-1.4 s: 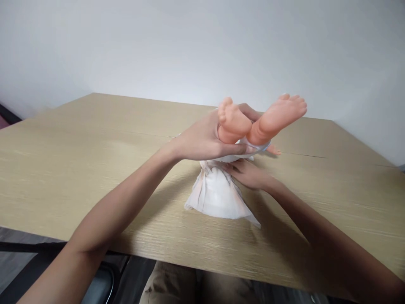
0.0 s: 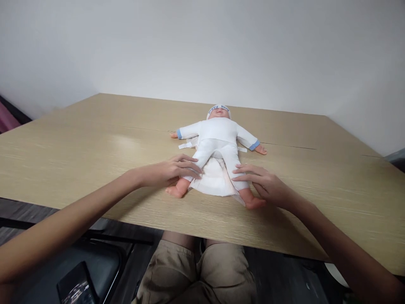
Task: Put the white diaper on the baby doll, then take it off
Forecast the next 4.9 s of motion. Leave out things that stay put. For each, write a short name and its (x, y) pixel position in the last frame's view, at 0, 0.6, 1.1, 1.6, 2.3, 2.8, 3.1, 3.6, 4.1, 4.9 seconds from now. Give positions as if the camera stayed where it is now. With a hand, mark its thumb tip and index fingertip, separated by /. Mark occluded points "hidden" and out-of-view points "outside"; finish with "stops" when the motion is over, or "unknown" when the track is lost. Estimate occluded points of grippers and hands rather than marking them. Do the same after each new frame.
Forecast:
baby doll in white outfit: (218, 139) (217, 138) (218, 141) (217, 149) stops
white diaper: (215, 171) (215, 167) (219, 140) (217, 152) (216, 159) (217, 157) (215, 157) (215, 157) (215, 153) (212, 153)
left hand: (184, 177)/(204, 180) (201, 170)/(201, 171) unknown
right hand: (249, 179)/(234, 182) (233, 178)/(229, 178) (231, 123)/(228, 130) (231, 136)/(230, 142) (242, 160)/(248, 162) (250, 148)/(255, 158) (232, 138)/(238, 147) (231, 156)/(228, 140) (232, 151)/(227, 140) (199, 144)/(200, 135)

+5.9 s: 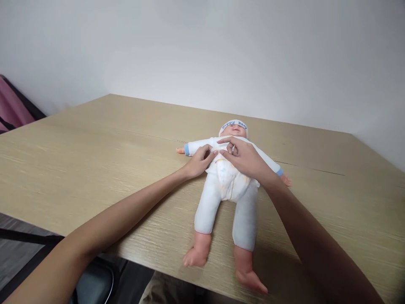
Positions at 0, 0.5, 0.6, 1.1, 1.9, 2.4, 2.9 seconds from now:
left hand: (220, 149)/(212, 155) (225, 210)/(218, 213) (224, 207)/(217, 206) (225, 195)/(215, 196) (223, 190)/(208, 178) (225, 188)/(222, 187) (225, 185)/(222, 185)
right hand: (222, 149)/(218, 144) (236, 212)/(235, 213) (240, 209)/(239, 212) (236, 201)/(235, 201) (241, 194)/(254, 190) (240, 196)/(240, 198) (241, 193)/(243, 197)

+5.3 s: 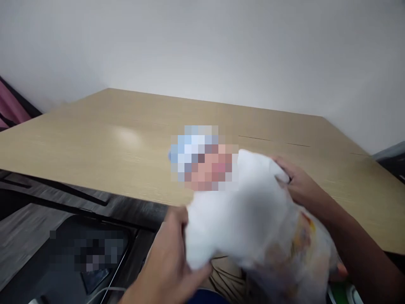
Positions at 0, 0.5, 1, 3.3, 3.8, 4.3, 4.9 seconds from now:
baby doll in white outfit: (272, 230) (214, 294) outside outside (201, 298) (201, 298) (201, 301)
white diaper: (301, 258) outside outside (227, 248) (228, 246) (229, 250) (230, 255)
left hand: (203, 241)/(191, 212) outside/(163, 286) outside/(235, 301) outside outside outside outside
right hand: (262, 174)/(255, 163) (224, 248)/(217, 234) (234, 269)/(232, 273) (236, 247)/(238, 244) (237, 210)/(235, 209) unknown

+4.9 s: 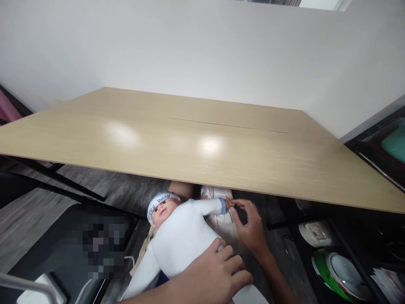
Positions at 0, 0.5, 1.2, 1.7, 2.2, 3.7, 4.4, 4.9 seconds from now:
baby doll in white outfit: (197, 252) (187, 258) (223, 260) (230, 212) (219, 165) (219, 131) (216, 122) (216, 122)
white diaper: (221, 220) (220, 202) (220, 202) (220, 202) (220, 202) (220, 202) (220, 202) (224, 208)
left hand: outside/(247, 278) outside (169, 243)/(170, 221) (182, 183)/(187, 170) (179, 146)/(176, 144) (194, 122)/(190, 116) (195, 116)/(193, 104) (216, 212)/(214, 221)
right hand: (234, 208)/(234, 201) (197, 215)/(195, 210) (236, 212)/(231, 199) (259, 181)/(259, 179) (245, 153)/(250, 157) (234, 124)/(239, 125) (246, 128)/(251, 115) (234, 210)/(236, 207)

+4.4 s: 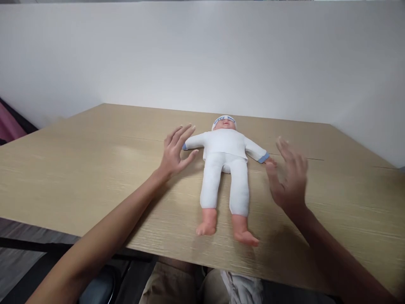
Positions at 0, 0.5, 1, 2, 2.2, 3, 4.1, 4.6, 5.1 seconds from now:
baby doll in white outfit: (226, 152) (226, 152) (226, 152) (226, 152) (226, 152) (226, 152) (234, 146) stops
white diaper: (242, 289) outside outside outside outside outside (224, 273) (221, 219) (220, 188)
left hand: (197, 149)/(195, 131) outside outside outside/(215, 301) outside (200, 209)/(230, 205) (260, 171)/(270, 152) (256, 156)/(266, 136) (256, 158)/(262, 138)
right hand: (273, 169)/(278, 148) (258, 298)/(261, 287) outside outside outside/(244, 296) (205, 279)/(206, 239) (208, 218)/(206, 194) unknown

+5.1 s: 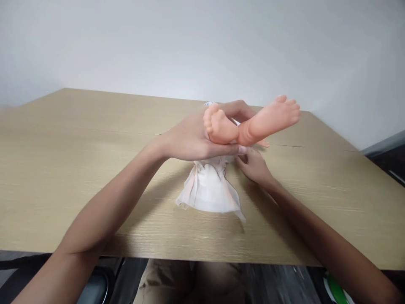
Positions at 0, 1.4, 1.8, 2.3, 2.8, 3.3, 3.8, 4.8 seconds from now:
baby doll in white outfit: (221, 137) (218, 140) (217, 141) (217, 142) (213, 140) (211, 137) (215, 142) (212, 141)
white diaper: (210, 182) (211, 184) (212, 184) (211, 185) (217, 195) (217, 195) (217, 195) (212, 182)
left hand: (249, 153)/(255, 131) (249, 158)/(254, 136) (254, 157)/(253, 134) (254, 161)/(253, 140) (227, 182)/(244, 174) (230, 184)/(240, 164) (221, 171)/(224, 155) (193, 194)/(193, 186)
right hand: (236, 157)/(237, 151) (232, 149)/(237, 143) (231, 149)/(236, 148) (228, 147)/(235, 147) unknown

